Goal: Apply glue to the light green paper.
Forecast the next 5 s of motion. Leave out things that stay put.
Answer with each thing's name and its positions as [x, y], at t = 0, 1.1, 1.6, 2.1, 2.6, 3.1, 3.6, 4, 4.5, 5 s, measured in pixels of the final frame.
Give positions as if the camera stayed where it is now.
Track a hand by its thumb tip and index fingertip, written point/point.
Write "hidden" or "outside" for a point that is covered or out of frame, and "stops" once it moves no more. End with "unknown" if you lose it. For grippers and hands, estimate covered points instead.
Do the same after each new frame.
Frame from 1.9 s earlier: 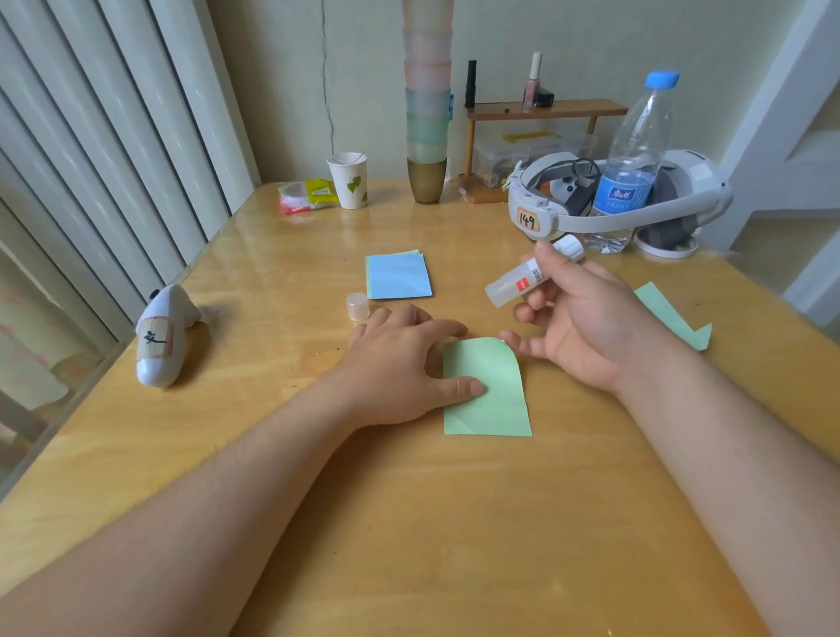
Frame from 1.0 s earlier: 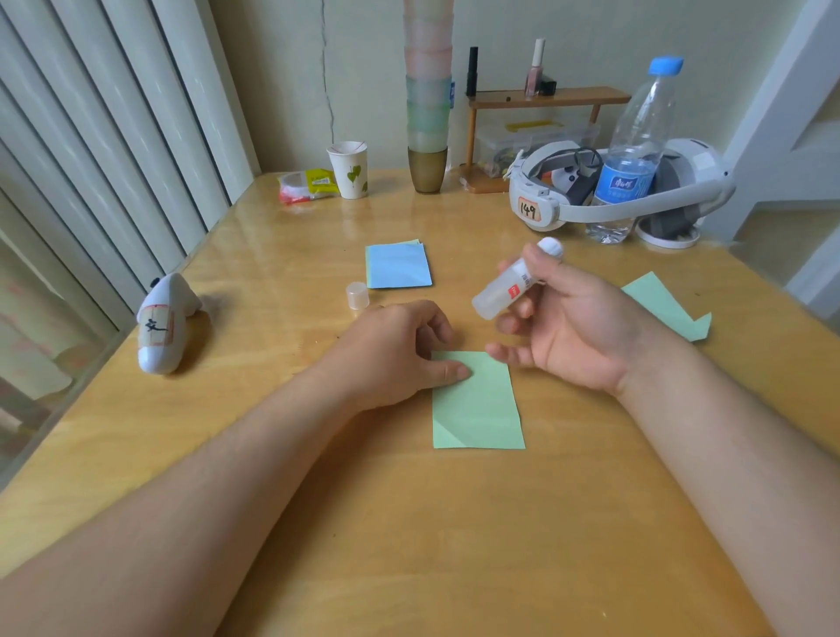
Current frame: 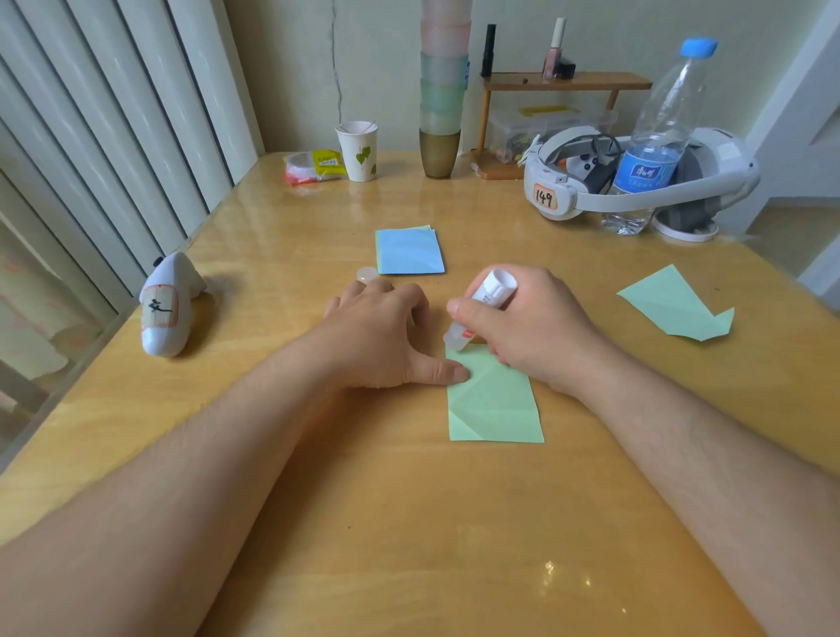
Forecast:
white glue stick: [478, 310] [483, 314] [524, 314] [517, 298] [477, 317] [522, 319] [544, 297] [469, 322] [500, 324] [523, 322]
right hand: [452, 301]/[469, 316] [460, 315]/[478, 322] [499, 314]/[516, 320] [491, 296]/[501, 293] [449, 321]/[476, 320] [495, 321]/[519, 322] [516, 291]/[539, 302] [441, 324]/[466, 327] [473, 323]/[499, 326] [499, 322]/[528, 323]

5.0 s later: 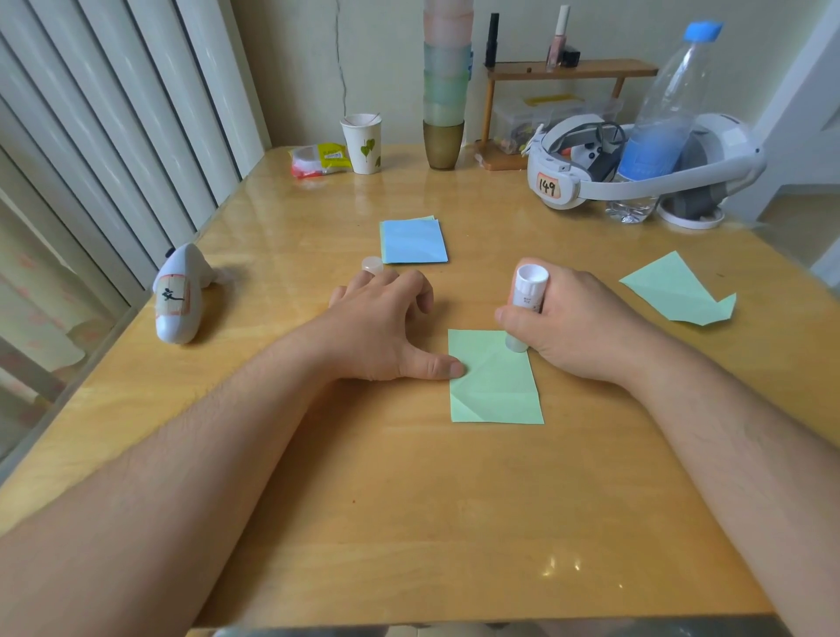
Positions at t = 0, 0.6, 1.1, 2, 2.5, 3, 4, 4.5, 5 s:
white glue stick: [524, 307] [486, 303] [483, 315] [541, 306] [477, 317] [480, 320] [543, 312] [482, 324] [476, 329]
left hand: [462, 366]/[428, 313] [466, 370]/[427, 315] [464, 371]/[426, 316] [461, 378]/[426, 321] [467, 375]/[427, 320] [466, 380]/[427, 321] [459, 390]/[451, 326] [461, 394]/[465, 314] [461, 396]/[464, 320]
right hand: [500, 307]/[529, 309] [459, 301]/[483, 305] [455, 319]/[486, 315] [510, 308]/[537, 309] [449, 321]/[474, 320] [451, 329]/[479, 323] [515, 315]/[543, 314] [449, 327]/[478, 328] [446, 340]/[474, 334]

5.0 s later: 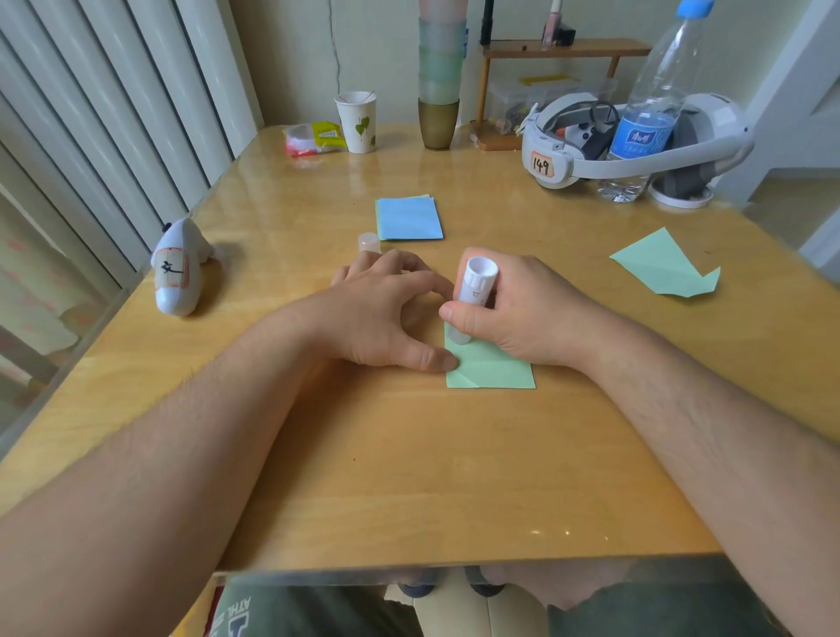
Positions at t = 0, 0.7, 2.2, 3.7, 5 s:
white glue stick: [471, 299] [520, 299] [465, 301] [523, 269] [533, 308]
right hand: [442, 309]/[469, 304] [491, 304]/[518, 302] [435, 312]/[457, 302] [512, 279]/[499, 273] [514, 311]/[509, 312]

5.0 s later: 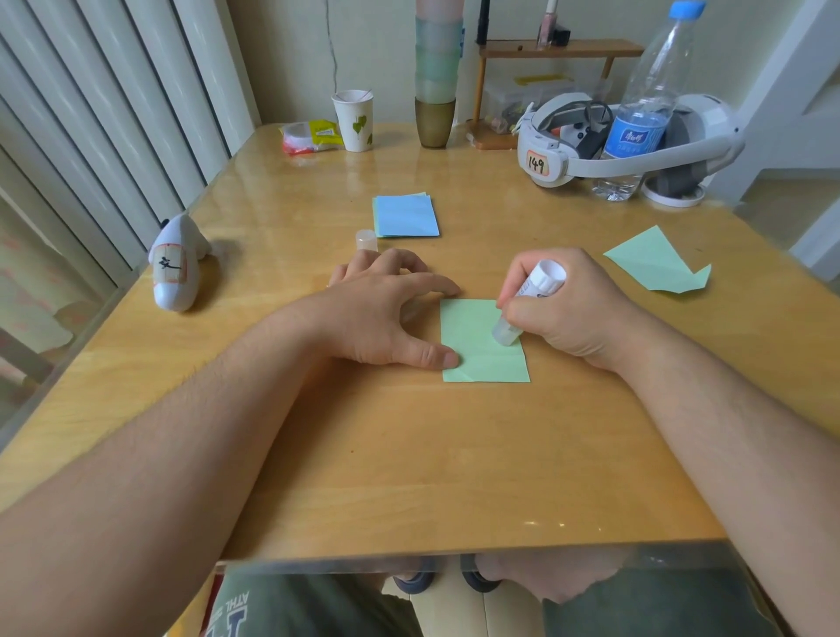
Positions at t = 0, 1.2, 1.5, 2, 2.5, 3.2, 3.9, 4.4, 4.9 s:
white glue stick: [528, 303] [477, 302] [476, 305] [528, 307] [534, 282] [471, 306] [518, 307] [521, 307] [486, 304]
left hand: [458, 357]/[463, 285] [459, 363]/[462, 287] [460, 363]/[462, 286] [459, 359]/[463, 287] [458, 360]/[464, 287] [453, 370]/[465, 290] [453, 367]/[453, 266] [448, 352]/[450, 258] [437, 344]/[451, 256]
right hand: [509, 307]/[504, 308] [451, 304]/[461, 311] [455, 315]/[462, 315] [510, 313]/[511, 320] [509, 250]/[522, 289] [436, 307]/[467, 313] [488, 305]/[520, 315] [488, 303]/[523, 312] [453, 298]/[480, 309]

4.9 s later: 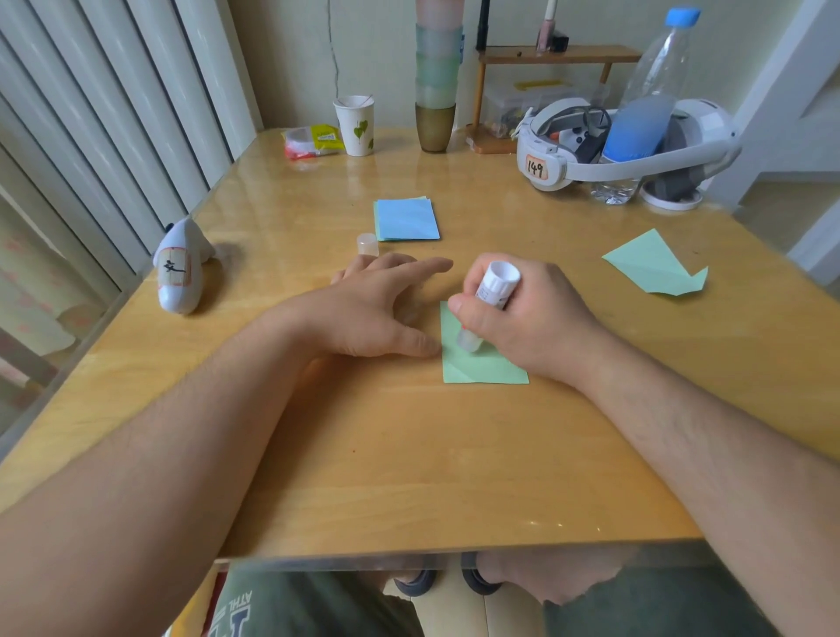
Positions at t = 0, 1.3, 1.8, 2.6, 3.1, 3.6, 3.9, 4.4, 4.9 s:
white glue stick: [486, 306] [521, 316] [488, 308] [508, 322] [529, 319] [482, 322] [467, 326] [520, 326] [530, 321]
left hand: [437, 345]/[451, 259] [447, 329]/[446, 261] [447, 320]/[449, 258] [450, 335]/[450, 260] stops
right hand: [453, 300]/[480, 311] [491, 314]/[524, 318] [453, 301]/[481, 314] [476, 327]/[506, 329] [493, 321]/[529, 324] [448, 325]/[479, 331] [431, 334]/[463, 334] [487, 331]/[518, 333] [497, 319]/[538, 323]

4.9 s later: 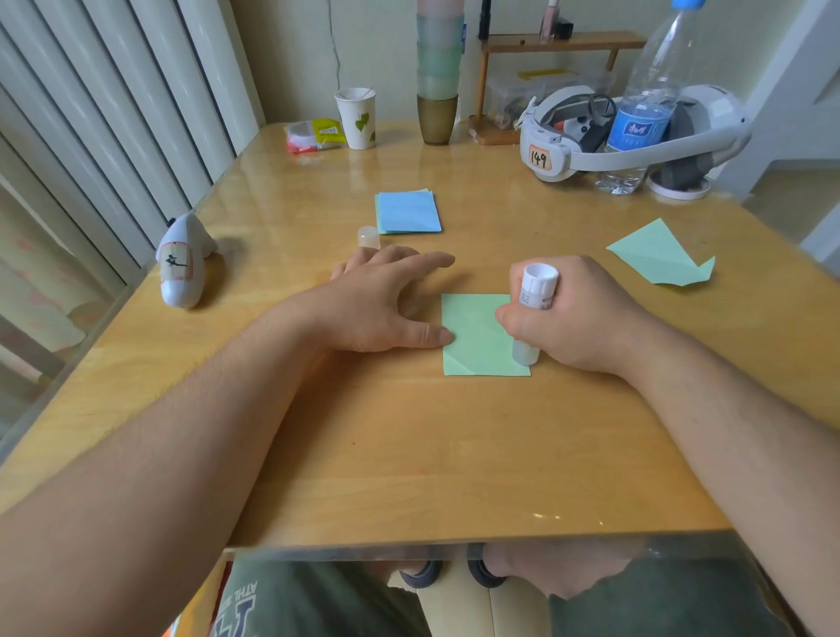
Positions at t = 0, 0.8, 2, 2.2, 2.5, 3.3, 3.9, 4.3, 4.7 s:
white glue stick: [532, 313] [467, 323] [536, 303] [480, 323] [469, 328] [533, 325] [458, 282] [452, 281] [446, 262]
left hand: [451, 332]/[452, 252] [447, 331]/[458, 256] [452, 345]/[458, 253] [452, 341]/[458, 254] [449, 341]/[456, 255] [450, 346]/[457, 255] [450, 341]/[439, 226] [456, 340]/[436, 220] [455, 341]/[430, 209]
right hand: [498, 310]/[539, 314] [432, 332]/[464, 333] [505, 302]/[534, 307] [447, 325]/[474, 328] [437, 337]/[465, 336] [502, 328]/[542, 325] [427, 278]/[460, 284] [428, 279]/[462, 281] [426, 260]/[448, 264]

